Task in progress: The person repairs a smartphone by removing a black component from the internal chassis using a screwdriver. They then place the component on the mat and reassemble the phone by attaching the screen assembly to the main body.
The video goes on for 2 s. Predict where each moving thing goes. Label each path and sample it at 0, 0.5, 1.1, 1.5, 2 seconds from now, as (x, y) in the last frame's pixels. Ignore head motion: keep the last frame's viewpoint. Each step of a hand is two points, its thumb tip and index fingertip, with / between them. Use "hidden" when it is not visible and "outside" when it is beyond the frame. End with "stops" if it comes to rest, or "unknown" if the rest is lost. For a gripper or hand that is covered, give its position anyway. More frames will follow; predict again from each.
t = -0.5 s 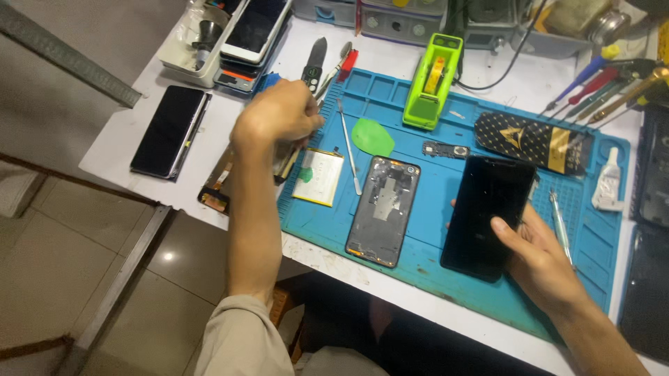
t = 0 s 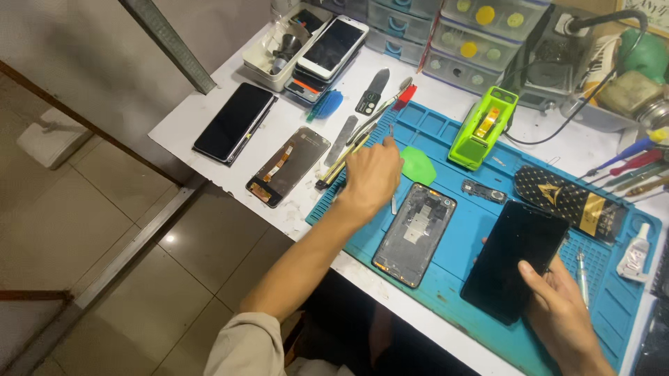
black smartphone: (514, 261) (550, 268) (536, 263) (563, 262) (560, 262)
thin metal pry tool: (392, 167) (423, 143) (487, 193) (523, 219) (503, 237)
left hand: (399, 161)/(384, 152) (431, 127)/(413, 139) (514, 182)/(497, 206) (523, 225)/(516, 240) (519, 242)/(511, 254)
right hand: (523, 262)/(513, 230) (564, 268)/(546, 235) (548, 261)/(532, 236) (566, 261)/(562, 234) (565, 265)/(566, 238)

